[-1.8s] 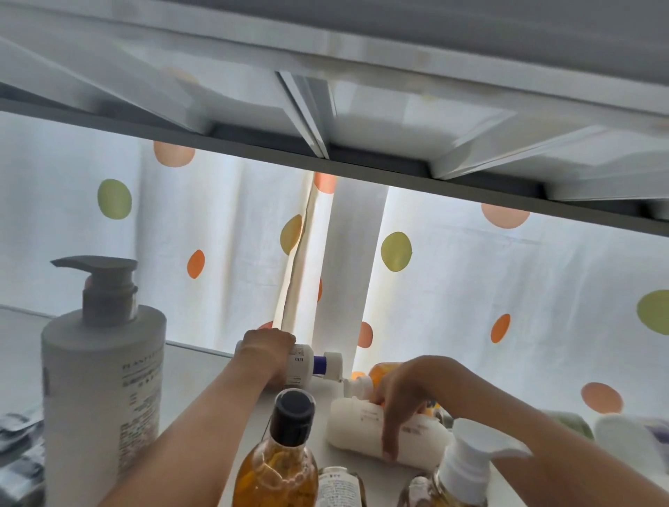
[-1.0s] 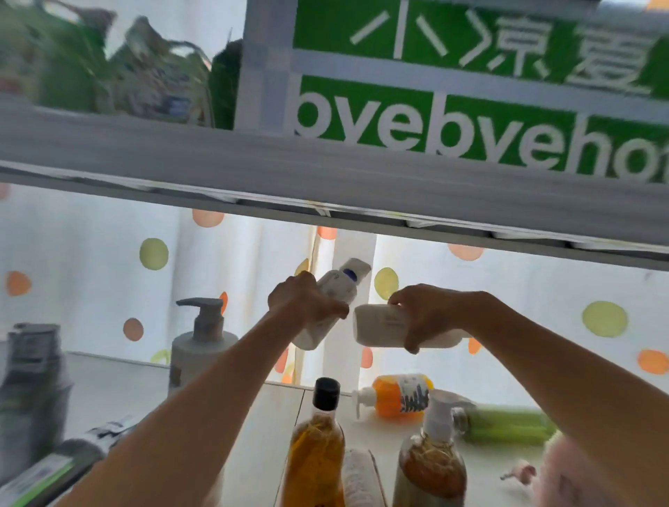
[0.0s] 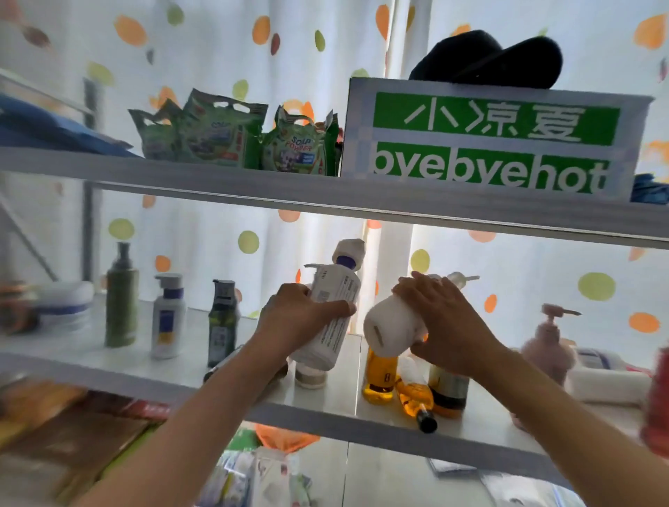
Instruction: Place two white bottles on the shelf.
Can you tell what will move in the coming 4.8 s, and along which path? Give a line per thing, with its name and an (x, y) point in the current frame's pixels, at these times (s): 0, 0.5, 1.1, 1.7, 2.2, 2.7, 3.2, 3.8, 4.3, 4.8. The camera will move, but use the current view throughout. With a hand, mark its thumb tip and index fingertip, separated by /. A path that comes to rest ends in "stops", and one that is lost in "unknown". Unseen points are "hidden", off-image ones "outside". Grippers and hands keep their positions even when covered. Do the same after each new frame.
white bottle with blue collar: (328, 312) (221, 377) (129, 349) (172, 346) (177, 347) (171, 358) (171, 358) hidden hidden hidden
white pump bottle with pink sticker: (406, 317) (318, 371) (247, 367) (243, 374) (253, 391) (304, 408) (377, 413) outside outside (624, 450)
left hand: (350, 302)/(327, 302) (250, 368)/(221, 367) (151, 343)/(115, 343) (181, 352)/(160, 340) (179, 340)/(173, 337) (222, 340)/(226, 325) (304, 365)/(310, 347) (524, 468)/(536, 442) (589, 483)/(591, 458) (571, 481)/(573, 458)
right hand: (406, 349)/(395, 293) (316, 408)/(299, 346) (217, 383)/(186, 334) (191, 385)/(171, 340) (201, 397)/(183, 356) (251, 421)/(235, 368) (337, 427)/(327, 371) outside/(629, 474) outside outside/(648, 414)

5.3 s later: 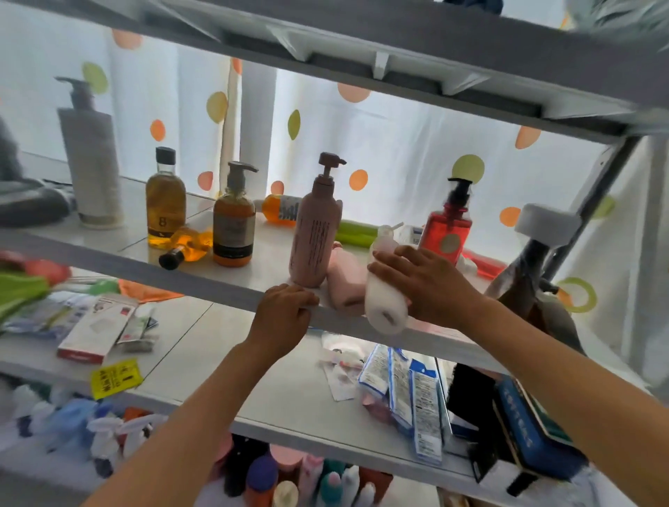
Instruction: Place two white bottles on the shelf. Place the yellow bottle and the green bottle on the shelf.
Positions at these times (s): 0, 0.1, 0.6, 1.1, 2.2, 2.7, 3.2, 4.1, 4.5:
white pump bottle with pink sticker: (386, 291) (387, 289) (383, 298) (381, 302) (399, 305) stops
green pump bottle: (355, 233) (355, 233) (355, 233) (355, 233) (355, 233) (355, 233) (355, 233) (339, 229) (339, 224)
left hand: (302, 309)/(317, 304) (303, 306)/(319, 302) (302, 303)/(319, 301) (301, 308)/(315, 305) (260, 158)/(278, 148) (269, 134)/(271, 141) (289, 163)/(290, 169) (284, 219)/(292, 205) (287, 216)/(298, 200)
right hand: (392, 294)/(377, 264) (397, 295)/(381, 265) (397, 309)/(373, 277) (394, 299)/(366, 275) (355, 208)/(350, 199) (335, 188)/(333, 186) (322, 212)/(328, 202) (338, 237)/(336, 228) (341, 222)/(338, 220)

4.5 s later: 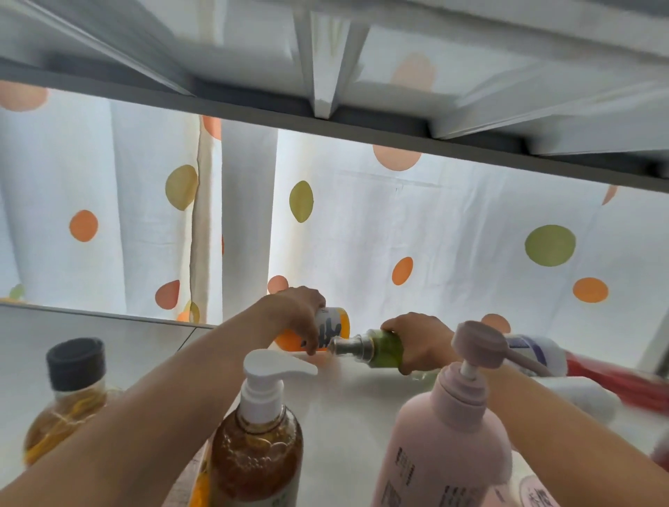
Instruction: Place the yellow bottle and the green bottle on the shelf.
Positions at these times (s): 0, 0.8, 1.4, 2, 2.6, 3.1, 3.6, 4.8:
orange-yellow pump bottle: (311, 329) (296, 204) hidden hidden outside outside outside outside
green pump bottle: (397, 350) (412, 226) (258, 359) outside outside outside outside hidden
left hand: (318, 354)/(323, 315) (315, 250)/(286, 167) outside unknown
right hand: (402, 349)/(393, 343) (429, 267)/(417, 207) (277, 469)/(206, 288) unknown

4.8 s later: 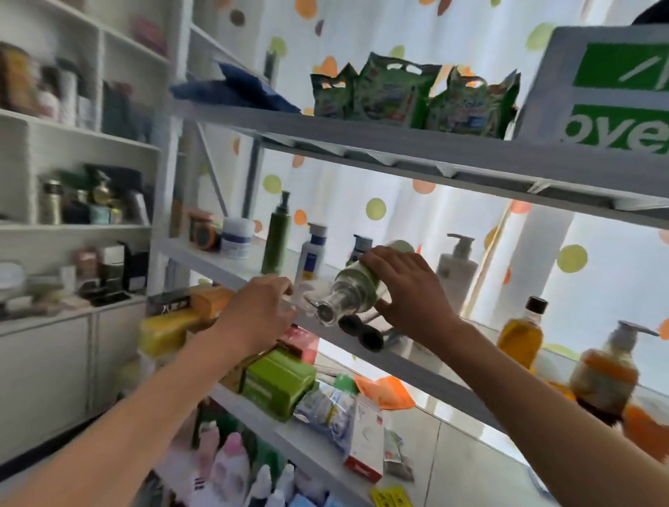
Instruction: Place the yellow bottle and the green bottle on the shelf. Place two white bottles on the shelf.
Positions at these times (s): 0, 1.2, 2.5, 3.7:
green pump bottle: (361, 284) (253, 263) (244, 262) hidden
left hand: (298, 304)/(296, 290) (229, 269)/(240, 257) (228, 259)/(243, 240) outside
right hand: (380, 305)/(365, 259) (263, 278)/(257, 252) (271, 281)/(272, 258) outside

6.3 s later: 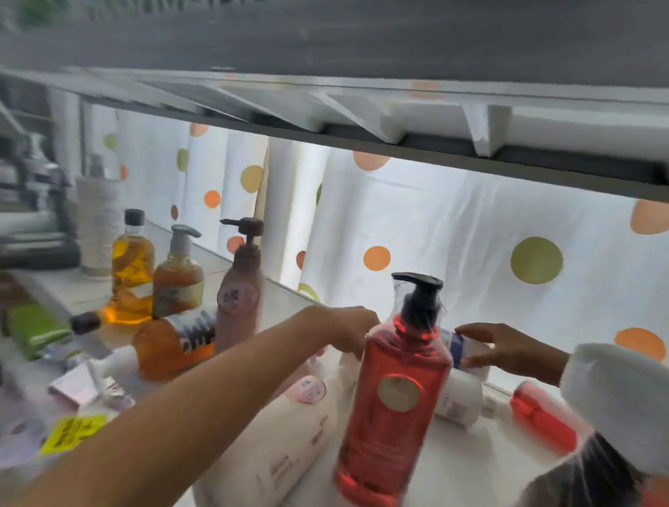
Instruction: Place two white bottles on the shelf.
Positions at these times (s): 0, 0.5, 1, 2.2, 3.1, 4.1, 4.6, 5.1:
tall white bottle with gold label: (444, 392) (399, 374) (357, 357) (371, 224) outside (16, 251) (48, 257) (75, 260)
white jar with purple band: (462, 353) (464, 350) (465, 347) outside outside outside outside outside
right hand: (461, 370)/(453, 342) (456, 370)/(457, 337) (451, 366)/(458, 351) outside outside outside/(65, 230) outside/(60, 213) outside/(61, 232)

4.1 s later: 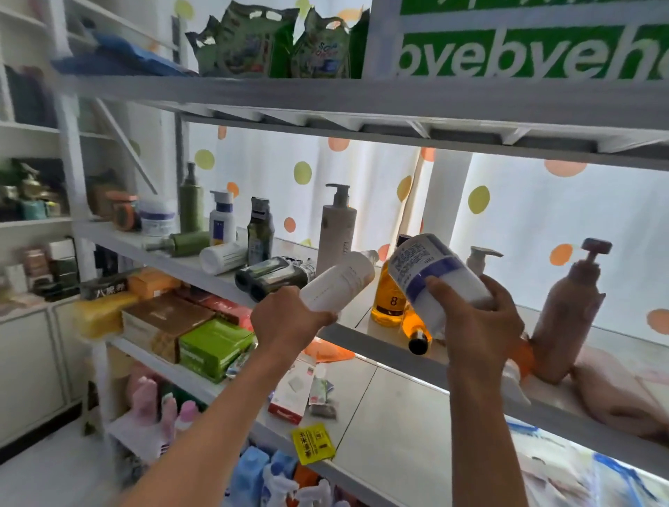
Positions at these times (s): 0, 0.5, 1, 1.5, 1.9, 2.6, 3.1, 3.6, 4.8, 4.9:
tall white bottle with gold label: (337, 284) (335, 286) (345, 285) (328, 300) stops
white jar with purple band: (439, 282) (387, 266) (376, 278) (331, 251) (177, 232) (75, 211) (96, 185) (106, 173) (99, 199) (99, 199)
left hand: (339, 314)/(306, 306) (337, 307)/(307, 297) (356, 298)/(326, 285) (305, 271)/(302, 267) (156, 249)/(159, 237) (40, 231)/(46, 218) (96, 207)/(103, 201) (120, 226)/(130, 227) (112, 213)/(121, 209) (106, 209)/(116, 203)
right hand: (435, 274)/(478, 266) (390, 255)/(441, 250) (381, 271)/(429, 266) (343, 251)/(391, 250) (193, 231)/(244, 223) (84, 209)/(131, 204) (114, 188)/(147, 187) (132, 184)/(148, 181) (115, 210)/(136, 197) (111, 210)/(136, 199)

